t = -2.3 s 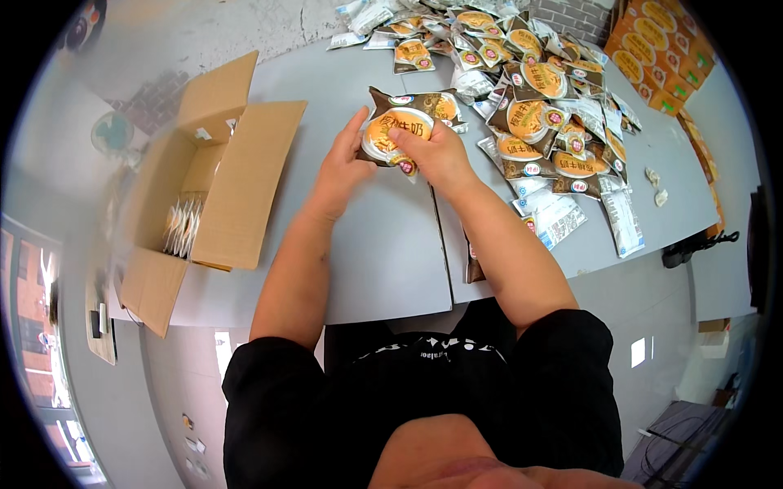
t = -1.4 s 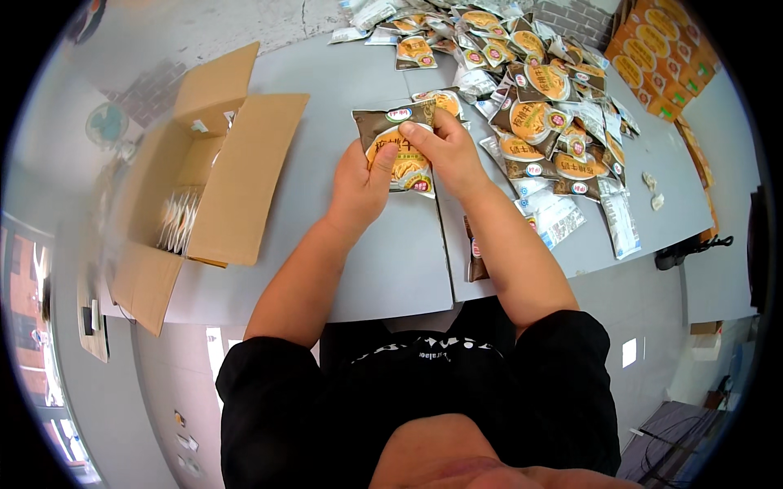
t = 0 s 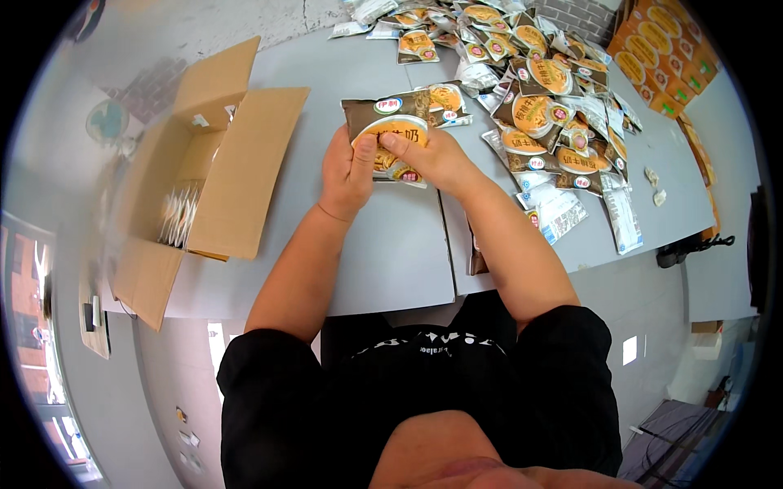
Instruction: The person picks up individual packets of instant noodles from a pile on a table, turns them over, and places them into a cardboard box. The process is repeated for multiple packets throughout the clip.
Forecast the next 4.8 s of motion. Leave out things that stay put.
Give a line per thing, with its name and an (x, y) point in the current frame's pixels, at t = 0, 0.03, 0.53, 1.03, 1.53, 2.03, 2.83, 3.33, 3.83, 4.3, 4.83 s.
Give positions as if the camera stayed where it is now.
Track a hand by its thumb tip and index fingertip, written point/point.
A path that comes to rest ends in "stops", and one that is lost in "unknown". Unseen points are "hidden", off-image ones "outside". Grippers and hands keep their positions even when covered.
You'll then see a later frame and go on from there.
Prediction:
brown and orange packet with white back: (389, 138) (389, 138) (385, 154) (382, 158) (381, 157) (388, 171) (390, 157) (391, 160) (395, 162) (347, 139) (376, 142)
left hand: (372, 134)/(380, 124) (372, 134)/(379, 123) (347, 112)/(371, 118) (350, 107)/(366, 121) (411, 152)/(390, 119) (382, 113)/(371, 148) (350, 107)/(365, 121) (349, 110)/(366, 123) (361, 113)/(373, 127) (301, 123)/(338, 112) (345, 129)/(369, 116)
right hand: (385, 133)/(381, 139) (385, 136)/(379, 140) (372, 161)/(385, 161) (369, 166)/(379, 162) (371, 180)/(392, 183) (372, 180)/(394, 170) (400, 108)/(396, 137) (390, 118)/(394, 142) (397, 112)/(396, 142) (368, 137)/(376, 159) (398, 116)/(386, 140)

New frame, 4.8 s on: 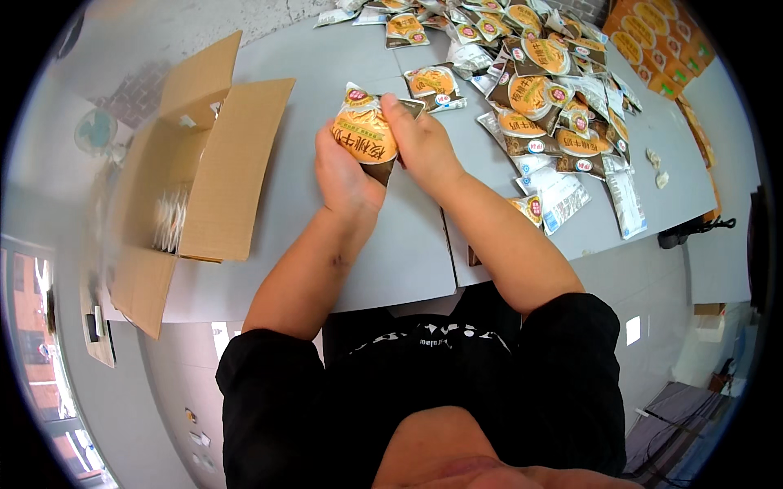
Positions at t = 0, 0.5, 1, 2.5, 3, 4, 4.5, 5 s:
brown and orange packet with white back: (367, 130) (364, 128) (347, 115) (398, 141) (399, 141) (366, 141) (370, 141) (367, 148)
left hand: (333, 119)/(358, 103) (324, 114)/(354, 103) (326, 107)/(328, 127) (422, 161)/(408, 145) (419, 160)/(406, 144) (338, 94)/(361, 106) stops
right hand: (388, 102)/(378, 128) (389, 94)/(383, 142) (389, 90)/(370, 131) (410, 85)/(397, 105) (416, 79)/(397, 106) (357, 160)/(371, 159) (360, 156)/(367, 157) (357, 167)/(362, 160)

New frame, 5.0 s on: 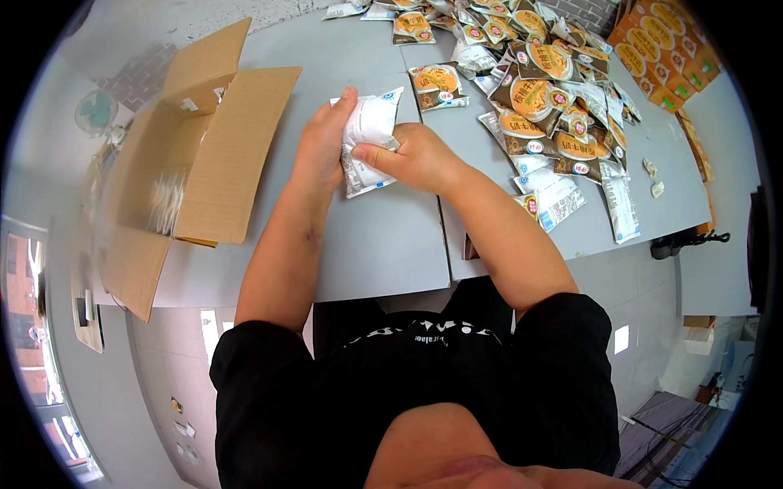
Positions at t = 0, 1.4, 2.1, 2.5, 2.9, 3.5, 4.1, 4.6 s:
brown and orange packet with white back: (369, 139) (392, 141) (349, 116) (378, 103) (395, 114) (378, 113) (379, 122) (390, 124)
left hand: (343, 88)/(363, 102) (351, 92)/(366, 107) (293, 98)/(323, 92) (370, 100)/(381, 93) (399, 111)/(391, 113) (358, 92)/(376, 90) (365, 102)/(365, 102) (382, 120)/(380, 114)
right hand: (359, 157)/(364, 152) (398, 89)/(391, 118) (389, 90)/(375, 110) (395, 87)/(398, 92) (425, 76)/(406, 93) (416, 79)/(400, 102) (393, 100)/(388, 113) (394, 110)/(386, 112)

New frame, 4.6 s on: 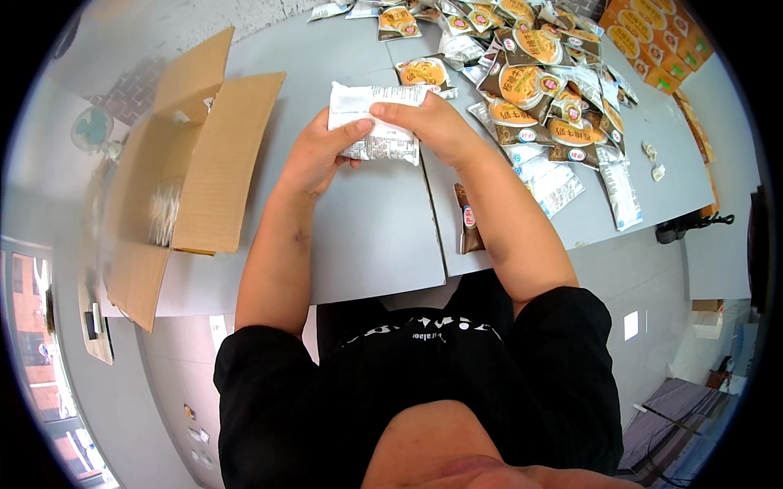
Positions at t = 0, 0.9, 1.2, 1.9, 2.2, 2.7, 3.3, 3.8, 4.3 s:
brown and orange packet with white back: (376, 122) (350, 109) (362, 132) (377, 118) (373, 119) (357, 136) (166, 110) (206, 109) hidden
left hand: (367, 118)/(366, 112) (304, 89)/(336, 82) (340, 93)/(356, 104) (380, 110)/(383, 111) (368, 112)/(375, 110) (365, 130)/(363, 113) (162, 118)/(158, 108) (215, 122)/(212, 128) (235, 66)/(234, 63)
right hand: (378, 108)/(371, 110) (384, 86)/(378, 97) (361, 118)/(367, 116) (382, 96)/(379, 102) (382, 89)/(385, 101) (416, 68)/(404, 87) (383, 90)/(385, 108) (368, 108)/(380, 128) (354, 108)/(365, 122)

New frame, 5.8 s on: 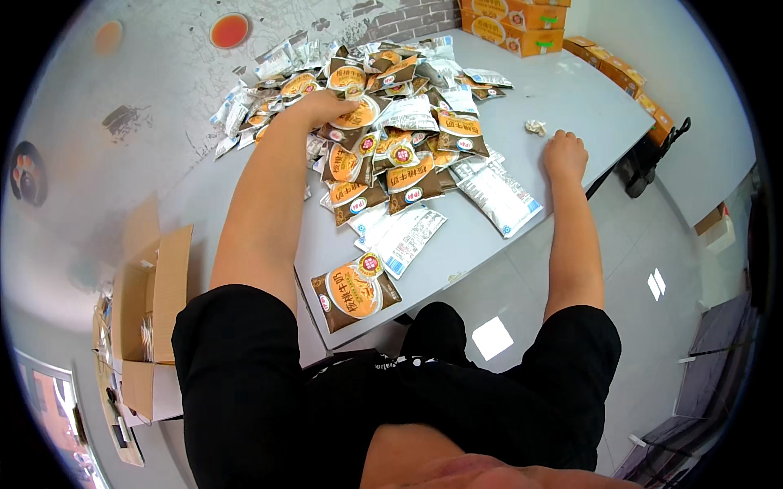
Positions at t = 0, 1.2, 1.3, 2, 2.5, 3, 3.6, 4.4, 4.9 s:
brown and orange packet with white back: (352, 114) (240, 226) (238, 235) (231, 242) (232, 244) (229, 244) (230, 246) (231, 246) (255, 242)
crumpled white tissue: (560, 133) (229, 259) (217, 274) (217, 249) (212, 252) (216, 266) (220, 280) (210, 278) (424, 108)
left hand: (358, 105)/(343, 111) (231, 217)/(241, 206) (230, 226)/(238, 214) (229, 235)/(230, 224) (225, 234)/(231, 220) (218, 236)/(227, 222) (219, 238)/(229, 222) (222, 237)/(229, 221) (251, 235)/(251, 222)
right hand: (555, 143)/(559, 143) (275, 245)/(266, 230) (257, 267)/(245, 259) (258, 237)/(252, 228) (261, 235)/(250, 227) (264, 253)/(253, 246) (266, 263)/(258, 257) (262, 254)/(256, 248) (455, 99)/(462, 79)

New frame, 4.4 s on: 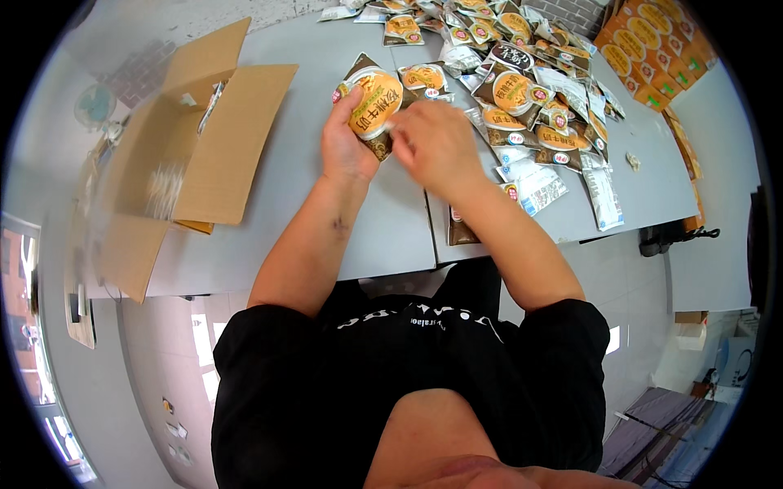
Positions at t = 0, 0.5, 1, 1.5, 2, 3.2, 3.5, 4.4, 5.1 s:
brown and orange packet with white back: (373, 105) (403, 115) (423, 114) (399, 108) (399, 117) (398, 129) (393, 133) (395, 139) (390, 151)
crumpled white tissue: (390, 125) (609, 107) (631, 158) stops
left hand: (357, 91)/(370, 79) (400, 105)/(392, 93) (417, 130)/(415, 93) (399, 99)/(391, 86) (380, 87)/(386, 87) (374, 91)/(398, 107) (358, 93)/(382, 106) (404, 110)/(392, 92) (398, 101)/(393, 122)
right hand: (404, 132)/(403, 121) (606, 108)/(617, 98) (415, 140)/(408, 124) (390, 114)/(386, 100) (387, 130)/(382, 112) (384, 131)/(389, 138) (381, 133)/(386, 139) (379, 144)/(387, 146) (377, 165)/(389, 161)

